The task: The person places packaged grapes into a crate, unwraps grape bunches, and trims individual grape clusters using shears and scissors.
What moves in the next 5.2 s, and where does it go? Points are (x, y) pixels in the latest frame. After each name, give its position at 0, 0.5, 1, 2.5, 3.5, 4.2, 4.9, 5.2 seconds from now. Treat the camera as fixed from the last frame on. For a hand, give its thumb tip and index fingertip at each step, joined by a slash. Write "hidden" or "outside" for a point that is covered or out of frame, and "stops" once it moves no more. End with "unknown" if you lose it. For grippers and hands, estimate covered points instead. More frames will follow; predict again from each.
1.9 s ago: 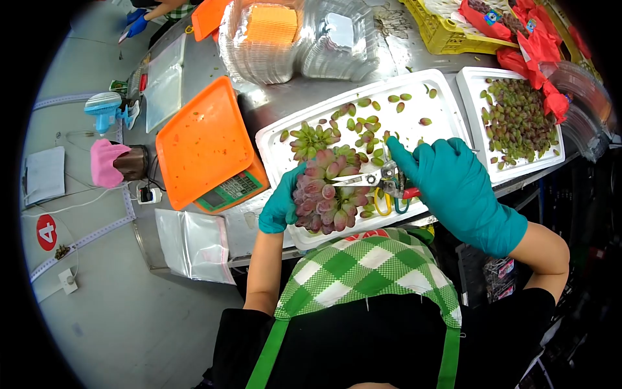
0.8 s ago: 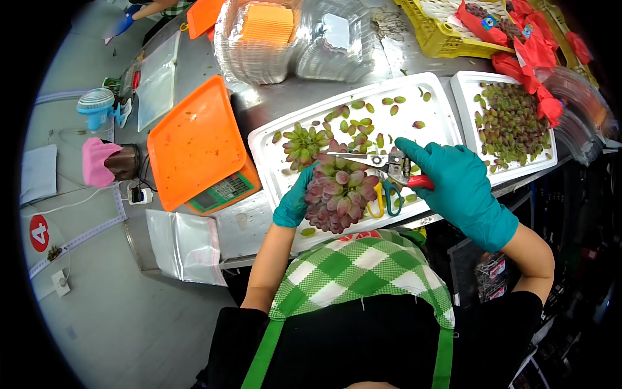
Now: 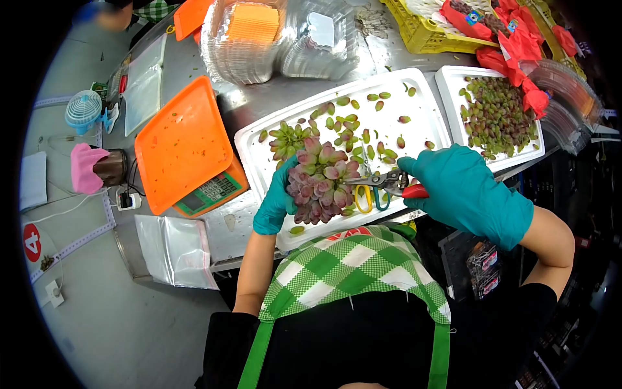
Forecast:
purple grape bunch: (322, 182) (324, 181) (318, 179) (304, 161) (293, 180) (293, 184) (299, 194) (304, 195)
red-handled pruning shears: (392, 181) (393, 178) (402, 148) (385, 151) (398, 133) (409, 141) stops
yellow and teal scissors: (369, 189) (369, 189) (369, 189) (369, 189) (369, 189) (367, 173) (327, 143) (343, 144)
left hand: (301, 204)/(312, 155) (310, 204)/(316, 154) (306, 184)/(314, 150) (272, 179)/(294, 146) (271, 175)/(293, 159) (256, 178)/(280, 165) (273, 182)/(289, 174) (281, 184)/(292, 174)
right hand: (424, 193)/(424, 180) (424, 192)/(423, 180) (421, 172)/(421, 146) (376, 176)/(378, 150) (395, 152)/(416, 127) (382, 193)/(387, 170) (368, 185)/(360, 159) (379, 182)/(366, 161)

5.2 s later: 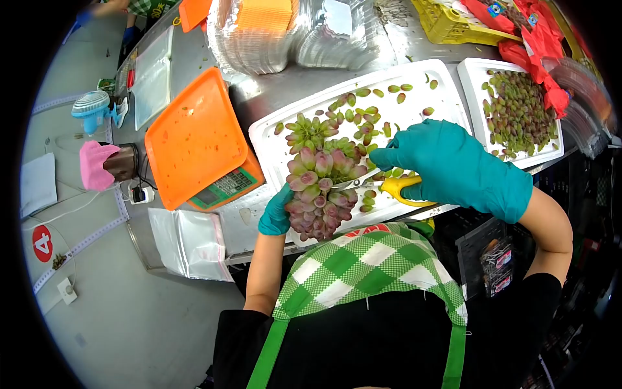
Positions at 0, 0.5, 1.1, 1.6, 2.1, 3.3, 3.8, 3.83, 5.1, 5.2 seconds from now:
purple grape bunch: (322, 191) hidden hidden hidden (320, 188) (314, 187) (317, 187) (317, 187) (301, 180) (298, 182)
yellow and teal scissors: (381, 175) (391, 153) (386, 167) (384, 166) (389, 172) (373, 166) (368, 165) (368, 165) (392, 222) (392, 226)
right hand: (403, 187)/(390, 164) (407, 166)/(387, 125) (414, 161)/(388, 139) (420, 162)/(387, 142) (413, 179)/(383, 142) (406, 157)/(377, 133) (400, 161)/(372, 133) (402, 161)/(371, 135) (393, 233)/(389, 196) (391, 237)/(386, 199)

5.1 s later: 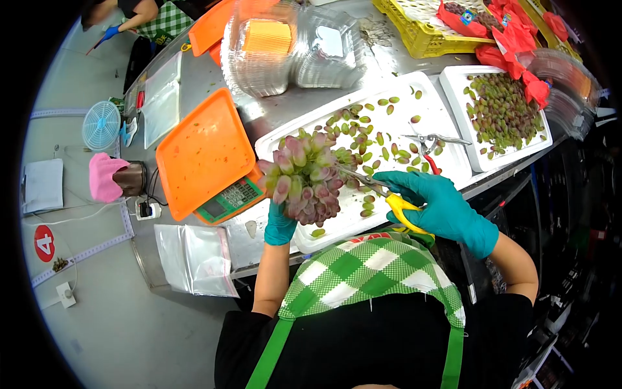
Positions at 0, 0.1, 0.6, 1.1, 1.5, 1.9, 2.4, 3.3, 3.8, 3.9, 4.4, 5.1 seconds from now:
purple grape bunch: (304, 179) (302, 181) (295, 186) (312, 186) (317, 189) (320, 187) (302, 188) (309, 194) (310, 192) (311, 191) (308, 185) (298, 174)
yellow and teal scissors: (386, 192) (386, 194) (388, 200) (379, 204) (367, 192) (364, 190) (392, 197) (376, 192) (369, 189) (369, 187) (368, 174) (362, 160)
left hand: (271, 180)/(288, 160) (269, 183)/(285, 162) (277, 179)/(289, 161) (297, 179)/(304, 163) (308, 178)/(309, 164) (310, 178)/(316, 163) (292, 186)/(302, 172) (288, 182)/(301, 168) (287, 181)/(300, 167) (288, 180)/(301, 166) (292, 176)/(304, 160) (296, 168)/(312, 153)
right hand: (389, 210)/(382, 178) (388, 213)/(380, 179) (392, 213)/(375, 181) (390, 223)/(390, 223) (371, 200)/(393, 229) (364, 205)/(387, 218) (402, 215)/(401, 204) (397, 209)/(391, 183) (393, 204)/(395, 181) (392, 202)/(392, 180) (398, 183)/(399, 165) (377, 176)/(368, 147)

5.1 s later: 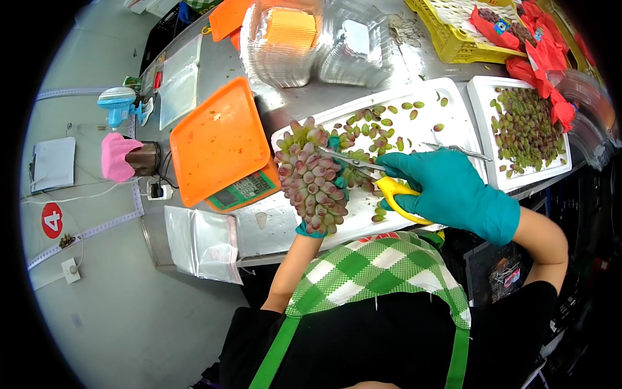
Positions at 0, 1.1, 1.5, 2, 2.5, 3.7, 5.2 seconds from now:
purple grape bunch: (312, 175) (357, 150) (341, 164) (333, 168) (333, 176) (332, 181) hidden
yellow and teal scissors: (379, 176) (395, 146) (378, 147) (347, 155) (358, 151) (400, 166) (389, 179)
left hand: (311, 170)/(329, 154) (329, 139)/(339, 126) (299, 153)/(332, 137) (295, 170)/(326, 147) (297, 176)/(329, 155) (294, 173)/(334, 157) unknown
right hand: (392, 195)/(387, 162) (384, 158)/(387, 131) (374, 155)/(365, 144) (356, 165)/(357, 127) (352, 163)/(356, 140) (422, 167)/(395, 142) (417, 172)/(392, 148)

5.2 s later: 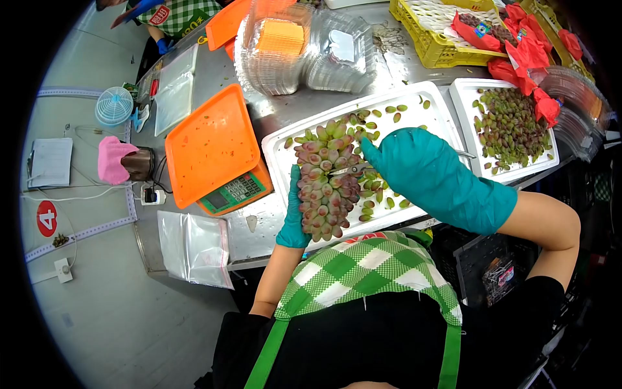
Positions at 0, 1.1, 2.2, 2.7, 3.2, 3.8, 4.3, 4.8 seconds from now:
purple grape bunch: hidden (325, 166) hidden (314, 165) (317, 164) (304, 165) (309, 165) (301, 156)
yellow and teal scissors: (369, 167) (369, 140) (374, 114) (333, 153) (320, 181) (386, 154) (327, 192) (368, 122)
right hand: (395, 159)/(371, 138) (394, 146)/(377, 125) (359, 133)/(358, 108) (333, 167)/(337, 136) (333, 188)/(316, 159) (382, 165)/(379, 128) (339, 183)/(310, 170) (357, 143)/(353, 106)

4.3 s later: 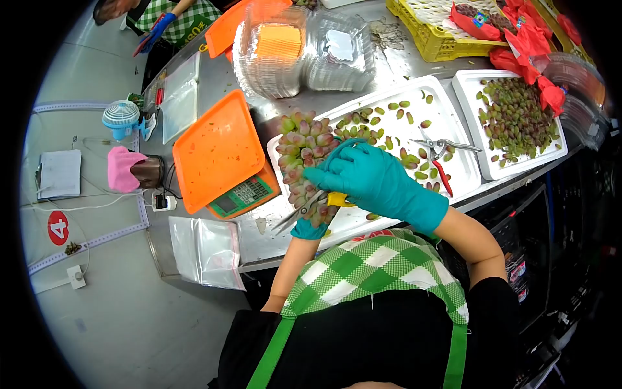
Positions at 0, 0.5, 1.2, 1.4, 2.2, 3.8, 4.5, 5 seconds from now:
purple grape bunch: (309, 167) (302, 158) (305, 146) (312, 165) (311, 160) (306, 171) stops
yellow and teal scissors: (327, 193) (362, 121) (338, 156) (311, 181) (317, 175) (355, 178) stops
left hand: (283, 162)/(311, 136) (277, 158)/(304, 132) (257, 151)/(288, 125) (272, 166)/(298, 141) unknown
right hand: (339, 183)/(309, 172) (353, 143)/(346, 106) (332, 159)/(325, 131) (321, 182)/(310, 152) (330, 175)/(308, 145) (390, 178)/(386, 172) (383, 176)/(385, 167) (375, 179)/(380, 170)

